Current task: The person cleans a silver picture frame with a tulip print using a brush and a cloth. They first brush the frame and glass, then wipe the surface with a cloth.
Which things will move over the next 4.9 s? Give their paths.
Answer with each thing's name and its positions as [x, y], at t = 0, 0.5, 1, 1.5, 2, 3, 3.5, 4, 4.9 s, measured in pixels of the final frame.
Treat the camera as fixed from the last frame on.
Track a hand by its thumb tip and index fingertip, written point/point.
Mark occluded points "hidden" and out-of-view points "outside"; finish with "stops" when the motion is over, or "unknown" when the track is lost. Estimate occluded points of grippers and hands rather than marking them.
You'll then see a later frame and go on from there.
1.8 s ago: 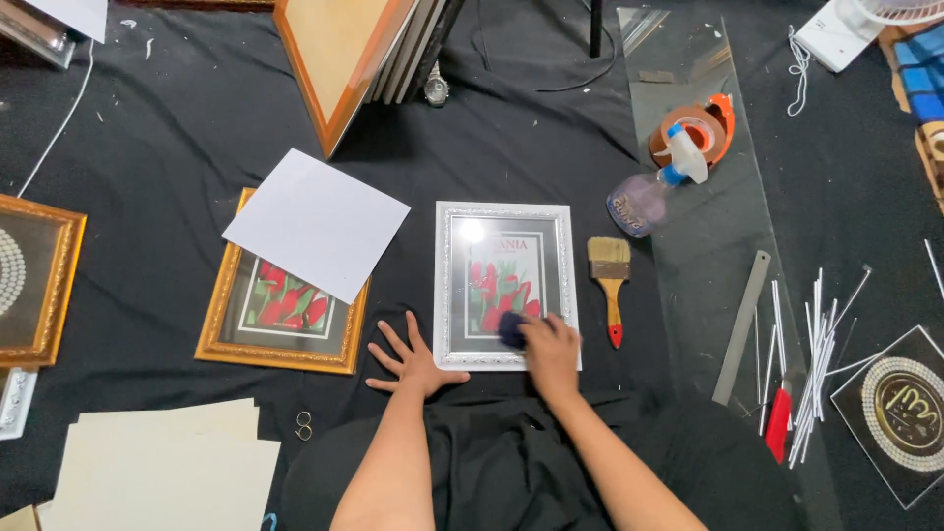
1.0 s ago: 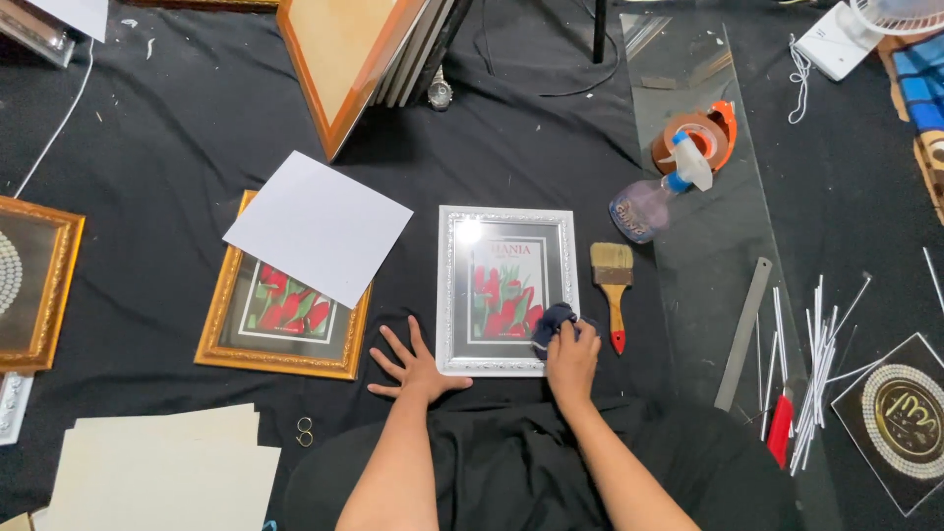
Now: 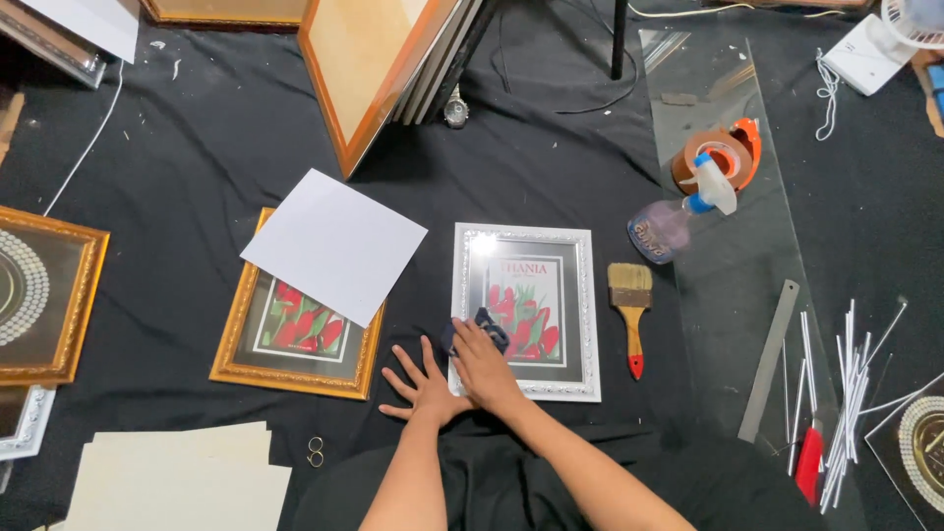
dark blue cloth: [485, 332] [559, 297] [574, 257] [526, 251] [468, 248] [477, 352] [491, 252] [492, 371] [513, 369]
right hand: [449, 355]/[450, 334] [524, 302]/[528, 295] [575, 272]/[578, 261] [538, 271]/[531, 254] [478, 271]/[467, 248] [481, 383]/[466, 358] [507, 254]/[499, 239] [496, 397]/[486, 378] [526, 387]/[515, 367]

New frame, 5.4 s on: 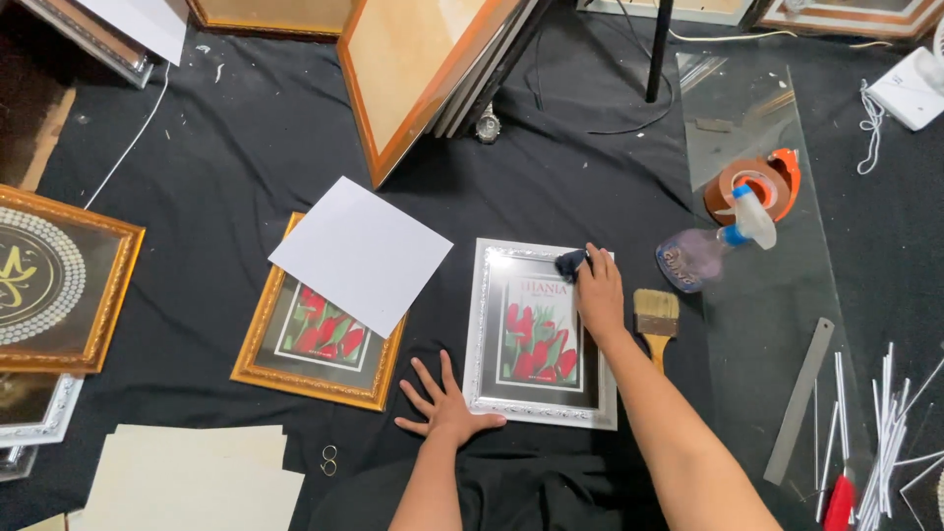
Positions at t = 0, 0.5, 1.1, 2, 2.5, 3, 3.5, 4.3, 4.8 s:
dark blue cloth: [572, 264] [568, 397] [583, 276] [576, 267] [541, 371] [527, 292] [502, 340] [480, 388] [489, 257]
left hand: [505, 420]/[439, 354] [506, 420]/[441, 353] [505, 421]/[439, 354] [503, 420]/[440, 354] [506, 421]/[439, 354] [505, 419]/[441, 354] [506, 418]/[440, 355] [478, 416]/[442, 353] [504, 417]/[441, 354]
right hand: [579, 276]/[581, 264] [582, 422]/[582, 400] [588, 289]/[595, 287] [575, 274]/[583, 264] [552, 384]/[549, 370] [518, 302]/[525, 289] [512, 361]/[504, 335] [481, 413]/[485, 383] [489, 265]/[500, 246]

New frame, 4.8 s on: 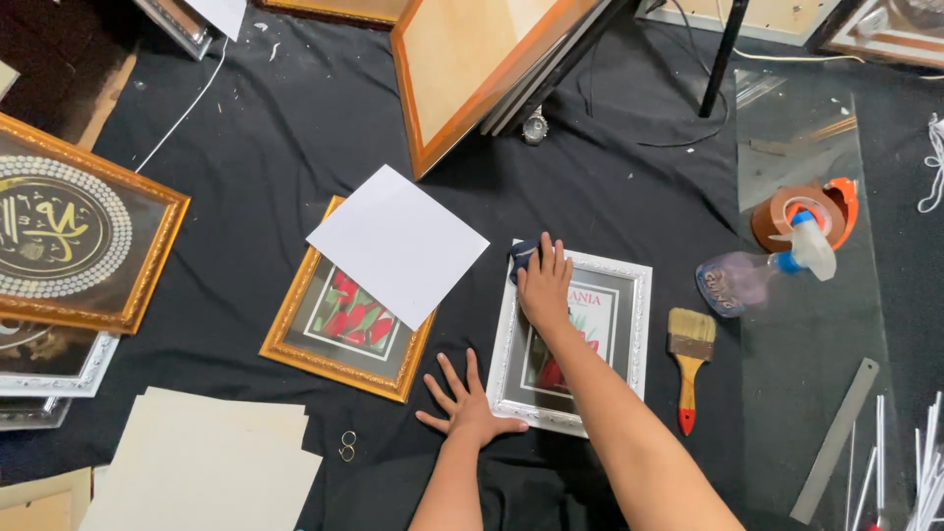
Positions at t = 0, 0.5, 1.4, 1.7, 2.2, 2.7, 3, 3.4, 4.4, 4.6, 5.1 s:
silver picture frame with tulip print: [571, 339] [571, 339] [564, 340] [561, 354] [578, 374] [636, 494] outside [588, 468] [591, 432] [595, 440] [597, 449]
dark blue cloth: [522, 260] [611, 282] [620, 392] [602, 413] [636, 423] outside outside [533, 519] [666, 456] [543, 467] [542, 468]
left hand: [526, 424]/[467, 353] [524, 424]/[465, 350] [526, 397]/[488, 372] [504, 385]/[470, 366] [498, 383]/[485, 385] [548, 504]/[535, 471] outside/[518, 508] [488, 476]/[511, 458] [504, 429]/[517, 420] [503, 431]/[514, 422] [515, 444]/[520, 416]
right hand: [522, 269]/[534, 250] [601, 295]/[618, 286] [603, 404]/[634, 396] [599, 421]/[627, 409] [619, 410]/[655, 410] outside/[741, 514] outside/[723, 515] outside/[531, 509] [626, 478]/[653, 456] [528, 518]/[535, 478] [528, 528]/[530, 486]

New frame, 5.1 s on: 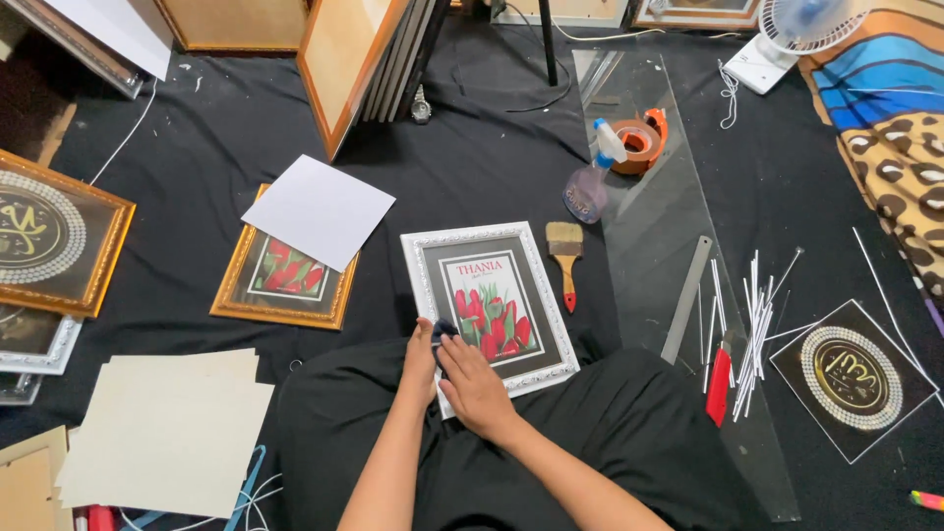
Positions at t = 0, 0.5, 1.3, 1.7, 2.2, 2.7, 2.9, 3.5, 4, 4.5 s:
dark blue cloth: [444, 333] [465, 328] [427, 298] [431, 288] [439, 260] [512, 252] [532, 288] [538, 351] [521, 367] [465, 363]
left hand: [420, 318]/[433, 317] [419, 307]/[454, 314] [408, 315]/[446, 303] [405, 314]/[446, 310] [412, 309]/[451, 311] [415, 305]/[424, 322] [416, 302]/[424, 322] [410, 322]/[437, 324] [412, 313]/[448, 315] [405, 308]/[429, 320]
right hand: [441, 381]/[437, 349] [460, 370]/[457, 343] [422, 332]/[421, 302] [427, 328]/[423, 299] [437, 290]/[435, 264] [499, 275]/[507, 254] [517, 317]/[526, 294] [537, 363]/[539, 355] [535, 368]/[526, 355] [483, 407]/[457, 372]

